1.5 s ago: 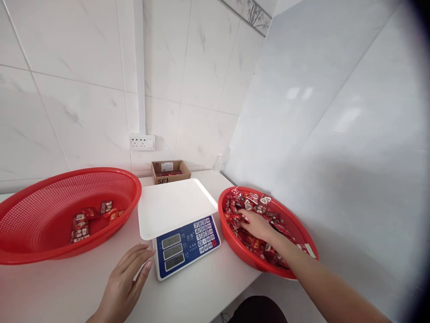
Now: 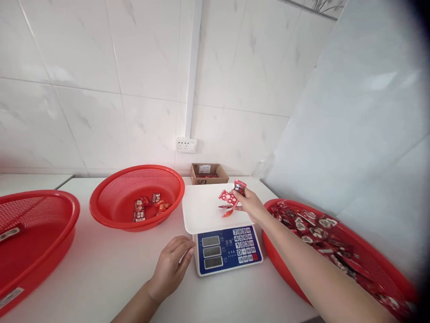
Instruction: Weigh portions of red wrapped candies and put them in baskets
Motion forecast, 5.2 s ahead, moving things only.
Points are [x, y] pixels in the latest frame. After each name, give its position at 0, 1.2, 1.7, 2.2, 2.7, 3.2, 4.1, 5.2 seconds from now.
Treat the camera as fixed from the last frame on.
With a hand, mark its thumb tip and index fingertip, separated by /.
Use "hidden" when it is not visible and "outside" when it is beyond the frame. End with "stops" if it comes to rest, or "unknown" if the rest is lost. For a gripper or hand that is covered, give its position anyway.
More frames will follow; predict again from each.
small orange candy: [228, 214] [219, 222] stops
red candy packet with dark picture: [240, 188] [235, 212] stops
dark red wrapped candy: hidden hidden hidden hidden hidden [341, 244] [220, 207] [219, 213]
right hand: [232, 191]/[231, 190] [283, 209]/[279, 208] [319, 243]/[310, 239] [325, 246]/[319, 243] [330, 253]/[329, 244] [337, 241]/[337, 240] [221, 205]/[220, 203] [221, 217]/[213, 211]

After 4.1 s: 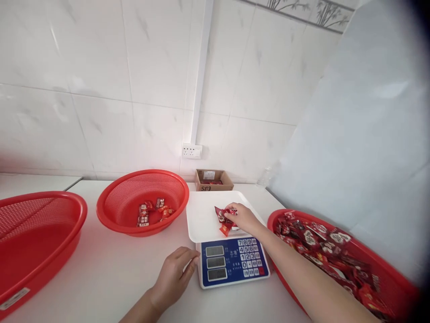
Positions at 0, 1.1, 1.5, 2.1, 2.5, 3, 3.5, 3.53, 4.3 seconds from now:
dark red wrapped candy: [225, 214] [224, 221] [279, 211] hidden hidden hidden hidden hidden hidden
small red wrapped candy: hidden hidden hidden hidden [364, 268] [290, 221] [228, 220] stops
right hand: [226, 213]/[225, 210] [226, 225]/[217, 219] [272, 213]/[272, 208] [358, 295]/[344, 272] [369, 269]/[364, 269] [292, 222]/[289, 221] [251, 215]/[247, 210] [257, 216]/[253, 211] [341, 272]/[323, 259]

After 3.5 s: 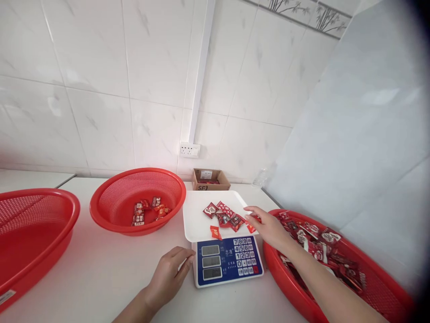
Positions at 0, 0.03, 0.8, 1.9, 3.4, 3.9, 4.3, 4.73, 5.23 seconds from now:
large red and yellow candy packet: hidden hidden hidden [295, 232] [214, 215] [213, 213] [212, 224] [216, 223] [216, 223]
right hand: [247, 216]/[243, 211] [253, 216]/[249, 212] [332, 272]/[315, 259] [302, 233]/[295, 223] [272, 228]/[268, 222] [211, 222]/[212, 210] [215, 227]/[209, 219] [236, 221]/[231, 214] [231, 216]/[229, 209]

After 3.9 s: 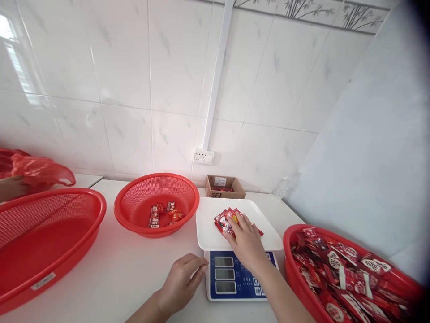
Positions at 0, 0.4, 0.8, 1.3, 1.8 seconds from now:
large red and yellow candy packet: [227, 222] [226, 233] [230, 232] stops
right hand: [225, 231]/[226, 219] [230, 237]/[223, 227] [252, 233]/[246, 224] [247, 226]/[245, 219] [274, 312]/[268, 307]

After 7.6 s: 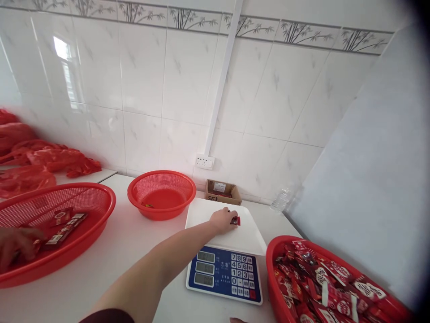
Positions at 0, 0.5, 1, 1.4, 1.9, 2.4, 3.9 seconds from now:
handful of red wrapped candies: [235, 221] [163, 193] [159, 199] stops
bunch of red and white candies: hidden hidden hidden hidden hidden [316, 274] [256, 209]
left hand: [238, 226]/[235, 216] [183, 197]/[178, 187] [182, 233]/[183, 228] [185, 239]/[185, 237] [184, 240]/[185, 238] [182, 239]/[183, 238] [179, 235]/[182, 235]

